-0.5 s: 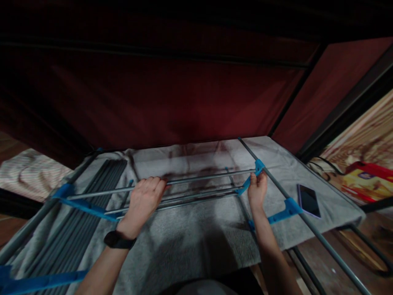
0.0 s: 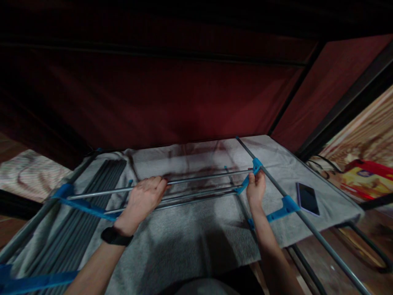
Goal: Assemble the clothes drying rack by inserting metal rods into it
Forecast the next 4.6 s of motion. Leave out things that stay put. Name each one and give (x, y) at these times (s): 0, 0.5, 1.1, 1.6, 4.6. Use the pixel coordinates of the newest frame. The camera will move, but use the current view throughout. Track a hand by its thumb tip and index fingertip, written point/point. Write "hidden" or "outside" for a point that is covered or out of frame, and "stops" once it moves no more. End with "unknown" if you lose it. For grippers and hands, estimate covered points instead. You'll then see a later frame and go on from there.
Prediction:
drying rack frame with blue brackets: (187, 200) (184, 199) (184, 200) (184, 200) (172, 209)
left hand: (167, 185)/(166, 188) (165, 186)/(164, 188) (165, 184)/(165, 184) (166, 185)/(165, 185) (70, 202)/(66, 202)
right hand: (251, 173)/(252, 169) (249, 172)/(248, 170) (248, 172)/(246, 170) (247, 172)/(247, 171) (247, 167)/(244, 164)

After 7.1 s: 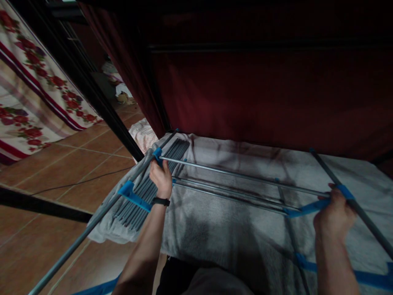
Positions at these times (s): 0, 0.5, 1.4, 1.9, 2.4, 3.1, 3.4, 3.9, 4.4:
silver metal rod: (237, 174) (236, 174) (236, 174) (237, 174) (232, 173) (226, 171) (230, 171) stops
left hand: (164, 161)/(158, 159) (164, 156)/(157, 158) (158, 161)/(159, 158) (158, 157)/(160, 155) (159, 154)/(162, 155) (162, 154)/(153, 158) (163, 153)/(155, 157) stops

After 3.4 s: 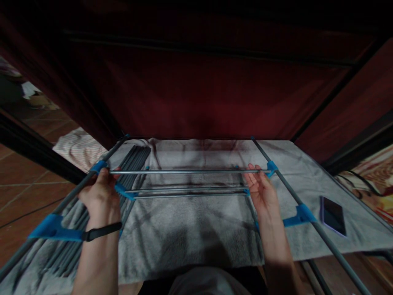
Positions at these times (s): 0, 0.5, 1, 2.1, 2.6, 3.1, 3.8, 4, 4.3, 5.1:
silver metal rod: (192, 171) (191, 171) (191, 169) (193, 171) (193, 171) (193, 172) (193, 171) (193, 172) (194, 173) (206, 173)
left hand: (110, 168)/(99, 175) (109, 165)/(100, 174) (111, 166)/(99, 175) (116, 167)/(103, 176) (116, 167)/(108, 175) (117, 166)/(107, 175) (115, 171)/(112, 172) (115, 171)/(113, 172) (111, 172)/(111, 171) (109, 173)/(113, 177)
right hand: (260, 171)/(258, 170) (252, 169)/(253, 173) (256, 160)/(256, 164) (267, 169)/(280, 169) (268, 168)/(277, 169) (269, 170)/(277, 172) (268, 169)/(274, 170) (268, 171)/(274, 170) (267, 176)/(275, 177) (265, 175)/(273, 175)

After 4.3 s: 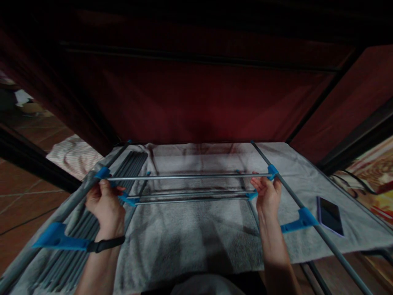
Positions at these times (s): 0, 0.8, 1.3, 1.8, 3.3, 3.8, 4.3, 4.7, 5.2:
drying rack frame with blue brackets: (194, 198) (197, 200) (195, 200) (197, 200) (196, 190) stops
silver metal rod: (192, 177) (203, 177) (203, 177) (204, 177) (198, 167) (195, 167) (198, 167) (201, 166) (203, 166)
left hand: (108, 179)/(108, 178) (106, 180)/(110, 184) (113, 184)/(113, 181) (120, 191)/(120, 189) (133, 188)/(133, 191) (133, 188)/(132, 190) (133, 191)/(136, 190) (145, 201)/(140, 194) (153, 212)/(155, 204)
right hand: (263, 178)/(271, 180) (262, 178)/(270, 177) (263, 182)/(269, 180) (262, 190)/(270, 184) (255, 181)/(256, 177) unknown

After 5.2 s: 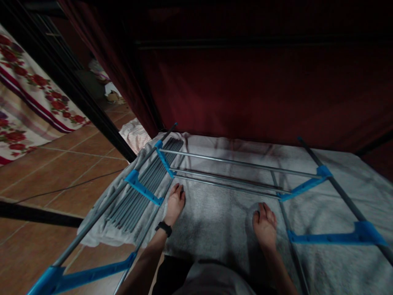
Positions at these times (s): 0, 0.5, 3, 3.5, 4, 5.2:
silver metal rod: hidden hidden hidden (149, 87) (244, 140) (224, 219)
left hand: (182, 193)/(185, 186) (187, 201)/(187, 194) unknown

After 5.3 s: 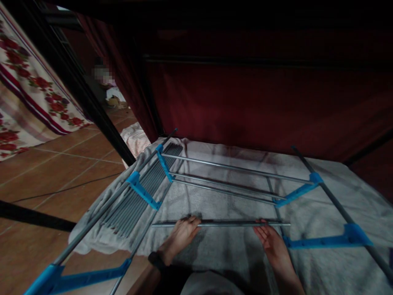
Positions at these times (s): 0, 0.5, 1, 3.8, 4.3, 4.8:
left hand: (197, 228)/(201, 227) (196, 224)/(203, 222) (196, 223)/(201, 221) (161, 156)/(164, 157) (162, 153)/(164, 152) (163, 152)/(161, 152)
right hand: (265, 226)/(263, 224) (264, 225)/(260, 226) (257, 223)/(253, 227) unknown

